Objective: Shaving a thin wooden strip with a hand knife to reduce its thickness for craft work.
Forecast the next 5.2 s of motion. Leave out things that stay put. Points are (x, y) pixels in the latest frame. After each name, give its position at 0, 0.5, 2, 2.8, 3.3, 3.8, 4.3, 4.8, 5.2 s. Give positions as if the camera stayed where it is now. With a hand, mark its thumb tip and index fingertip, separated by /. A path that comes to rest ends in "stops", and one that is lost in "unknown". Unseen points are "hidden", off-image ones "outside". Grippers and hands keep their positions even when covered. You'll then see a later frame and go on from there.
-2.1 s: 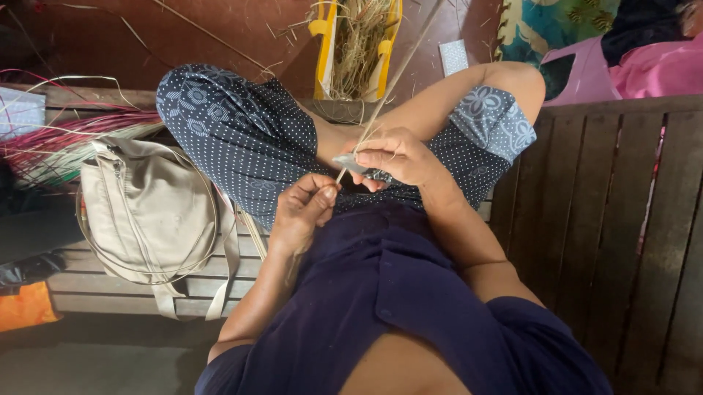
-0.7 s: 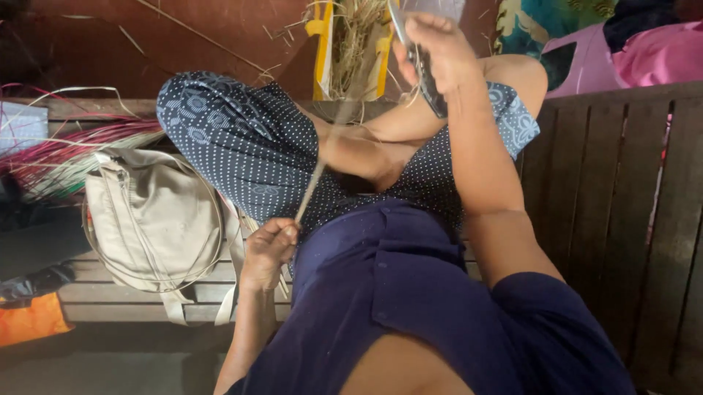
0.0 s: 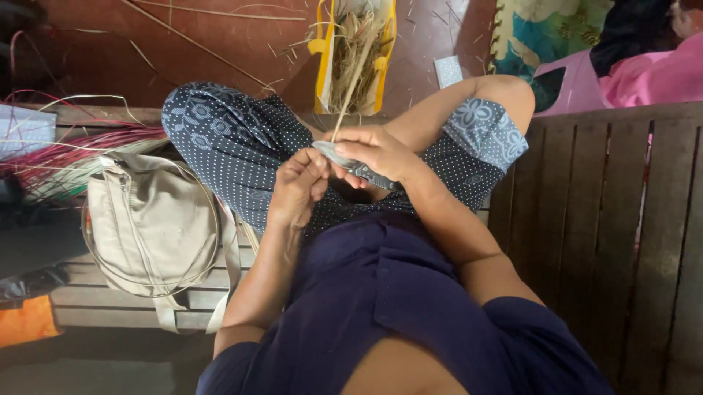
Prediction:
thin wooden strip: (345, 108) (352, 116) (304, 100) (349, 121) (386, 151) (404, 163) (354, 138) (373, 143) (366, 157)
dark-handled knife: (354, 166) (362, 154) (403, 108) (387, 152) (388, 167) (379, 169) (379, 161) (385, 187) (384, 180)
left hand: (324, 157)/(328, 163) (320, 187)/(324, 187) (287, 200)/(290, 198) (322, 173)/(321, 172) (350, 196)/(349, 194) (365, 203)/(366, 200) (331, 179)/(332, 178) (339, 182)/(342, 182) (324, 206)/(327, 199)
right hand: (338, 153)/(317, 146) (350, 140)/(328, 139) (395, 73)/(391, 76) (366, 126)/(365, 123) (365, 137)/(364, 132) (362, 146)/(357, 142) (363, 133)/(361, 128) (376, 168)/(357, 149) (375, 160)/(363, 172)

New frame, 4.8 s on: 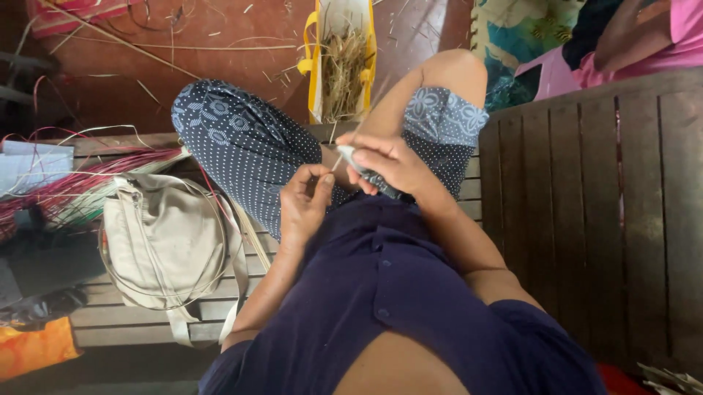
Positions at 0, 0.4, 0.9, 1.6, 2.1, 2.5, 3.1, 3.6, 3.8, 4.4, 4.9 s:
thin wooden strip: (354, 134) (349, 147) (351, 149) (353, 156) (334, 158) (311, 148) (333, 111) (341, 108) (345, 115) (332, 126) (319, 130)
dark-handled knife: (368, 172) (365, 164) (353, 188) (359, 182) (363, 154) (390, 105) (345, 161) (337, 174) (344, 167) (350, 152) (356, 110)
left hand: (327, 175)/(329, 175) (316, 199)/(318, 192) (323, 201)/(327, 199) (320, 212)/(325, 210) (308, 215)/(313, 212) (291, 207)/(296, 205) (308, 172)/(317, 170) (311, 169)/(307, 170) (311, 174)/(307, 174) (301, 192)/(299, 194) (293, 199)/(291, 200)
right hand: (357, 155)/(339, 139) (355, 146)/(345, 158) (344, 176)/(325, 176) (351, 170)/(330, 165) (349, 137)/(336, 149) (367, 49)/(365, 72) (333, 145)/(317, 149) (325, 162)/(313, 168) (333, 155)/(321, 164) (336, 136)/(324, 143) (338, 96)/(330, 102)

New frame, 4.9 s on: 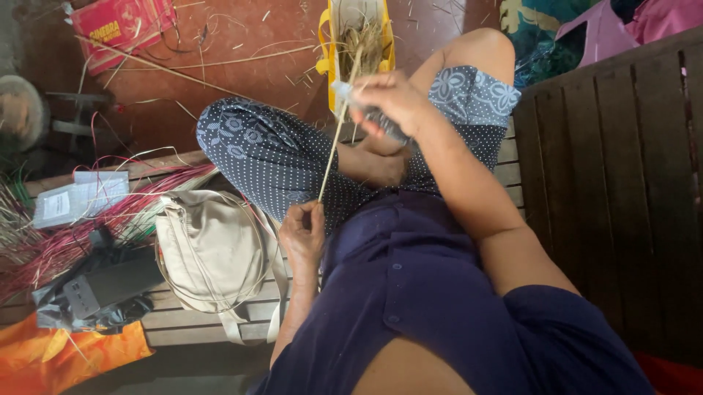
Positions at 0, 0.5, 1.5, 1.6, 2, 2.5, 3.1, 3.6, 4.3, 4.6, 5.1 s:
thin wooden strip: (336, 136) (302, 156) (331, 111) (340, 112) (354, 116) (358, 150) (349, 115) (353, 144) (310, 168) (318, 118) (349, 119)
dark-handled knife: (370, 112) (396, 72) (359, 172) (360, 174) (372, 158) (389, 138) (362, 171) (379, 148) (401, 66) (378, 112) (365, 168)
left hand: (318, 207)/(316, 207) (301, 219)/(305, 224) (323, 171)/(327, 171) (327, 171)/(330, 171) (337, 181)/(340, 182) (334, 213)/(336, 214) (334, 181)/(338, 183) (334, 208)/(335, 209) (304, 232)/(305, 237) (314, 185)/(314, 181) (337, 183)/(339, 170)
right hand: (351, 100)/(343, 108) (375, 46)/(369, 40) (339, 161)/(320, 153) (339, 161)/(321, 156) (353, 146)/(341, 155) (375, 121)/(369, 134) (344, 161)/(339, 172) (358, 134)/(355, 146) (373, 29)/(369, 36) (360, 91)/(349, 79) (348, 159)/(330, 162)

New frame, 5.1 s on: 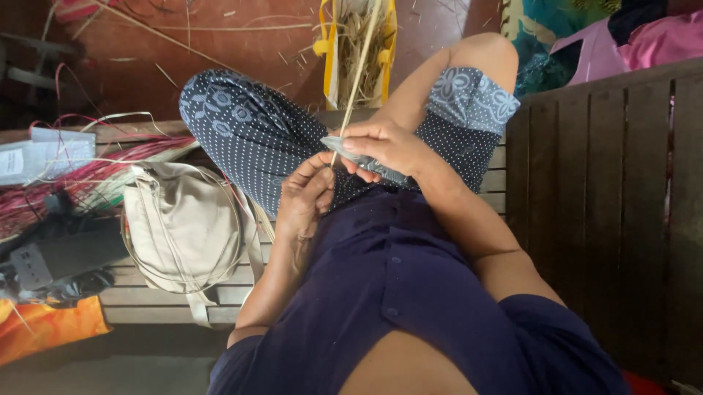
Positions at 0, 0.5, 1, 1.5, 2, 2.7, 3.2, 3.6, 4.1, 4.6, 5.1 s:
thin wooden strip: (350, 105) (349, 111) (361, 121) (360, 138) (339, 147) (353, 107) (364, 137) (351, 151) (324, 156) (337, 100) (359, 118)
dark-handled knife: (362, 159) (362, 175) (375, 160) (386, 144) (390, 102) (365, 158) (393, 142) (397, 127) (432, 72) (354, 170) (377, 145)
left hand: (330, 171)/(334, 159) (328, 181)/(332, 168) (330, 194)/(335, 179) (324, 213)/(330, 200) (305, 223)/(310, 210) (330, 179)/(330, 165) (327, 210)/(330, 196) (315, 219)/(319, 205) (298, 217)/(302, 206) (320, 171)/(321, 164) (325, 192)/(327, 184)
right hand: (345, 148)/(326, 149) (344, 160)/(322, 160) (358, 148)/(337, 147) (366, 131)/(355, 139) (369, 85)/(371, 94) (348, 147)/(327, 145) (378, 126)/(358, 129) (380, 114)/(372, 125) (413, 17)/(408, 22) (337, 156)/(315, 143) (361, 128)/(350, 140)

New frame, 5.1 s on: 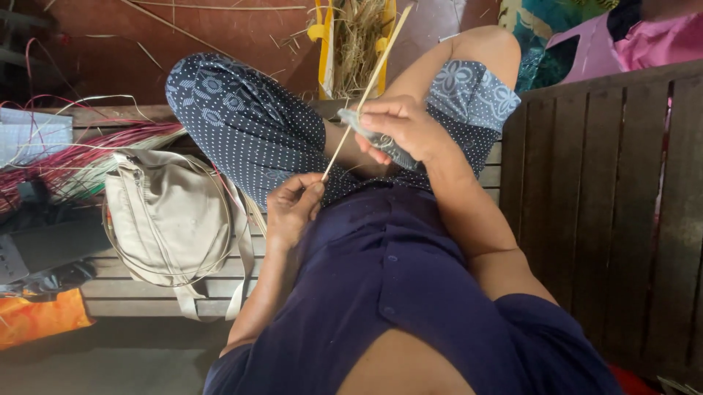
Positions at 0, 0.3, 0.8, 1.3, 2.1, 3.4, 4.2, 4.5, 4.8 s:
thin wooden strip: (358, 110) (344, 132) (336, 90) (352, 104) (335, 118) (287, 131) (354, 109) (350, 97) (357, 109)
dark-handled knife: (378, 139) (392, 107) (370, 144) (367, 141) (359, 155) (420, 41) (411, 79) (360, 162) (377, 139)
left hand: (321, 187)/(323, 178) (307, 200)/(308, 193) (317, 160)/(316, 154) (318, 171)/(317, 169) (307, 186)/(304, 185) (278, 209)/(278, 210) (316, 181)/(320, 180) (324, 166)/(326, 167) (323, 181)/(327, 181)
right hand: (361, 122)/(350, 134) (378, 85)/(370, 98) (348, 126)/(332, 108) (351, 125)/(337, 135) (339, 132)/(333, 144) (398, 11)/(391, 18) (389, 53)/(379, 51) (340, 145)/(323, 142) (359, 121)/(343, 125)

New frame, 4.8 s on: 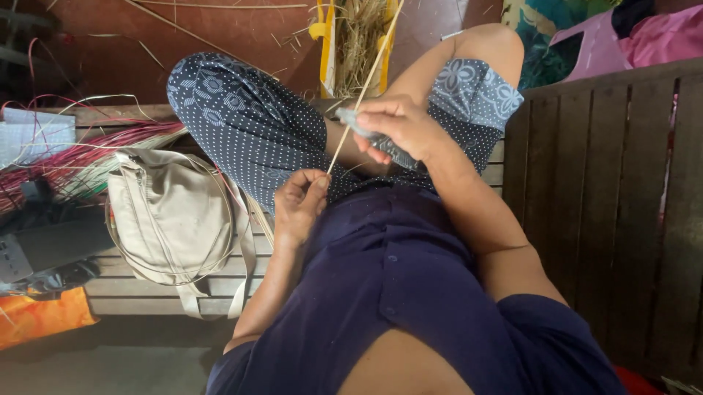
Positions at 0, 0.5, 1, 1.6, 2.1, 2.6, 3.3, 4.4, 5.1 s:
thin wooden strip: (356, 108) (345, 102) (355, 103) (354, 98) (355, 98) (359, 102) (351, 111) (351, 129) (223, 136)
dark-handled knife: (377, 138) (378, 131) (369, 156) (368, 149) (359, 165) (368, 158) (370, 132) (437, 52) (449, 34)
left hand: (322, 181)/(326, 180) (319, 172)/(321, 176) (327, 173)/(331, 172) (332, 169)/(334, 169) (329, 157)/(329, 159) (334, 170)/(333, 174) (316, 203)/(317, 205) (281, 246)/(281, 248) (242, 258)/(245, 260)
right hand: (358, 120)/(342, 125) (359, 108)/(343, 107) (351, 142)/(332, 137) (354, 130)/(335, 116) (342, 153)/(326, 141) (351, 144)/(335, 136) (356, 117)/(345, 123) (419, 21)/(418, 32) (421, 53)/(406, 64)

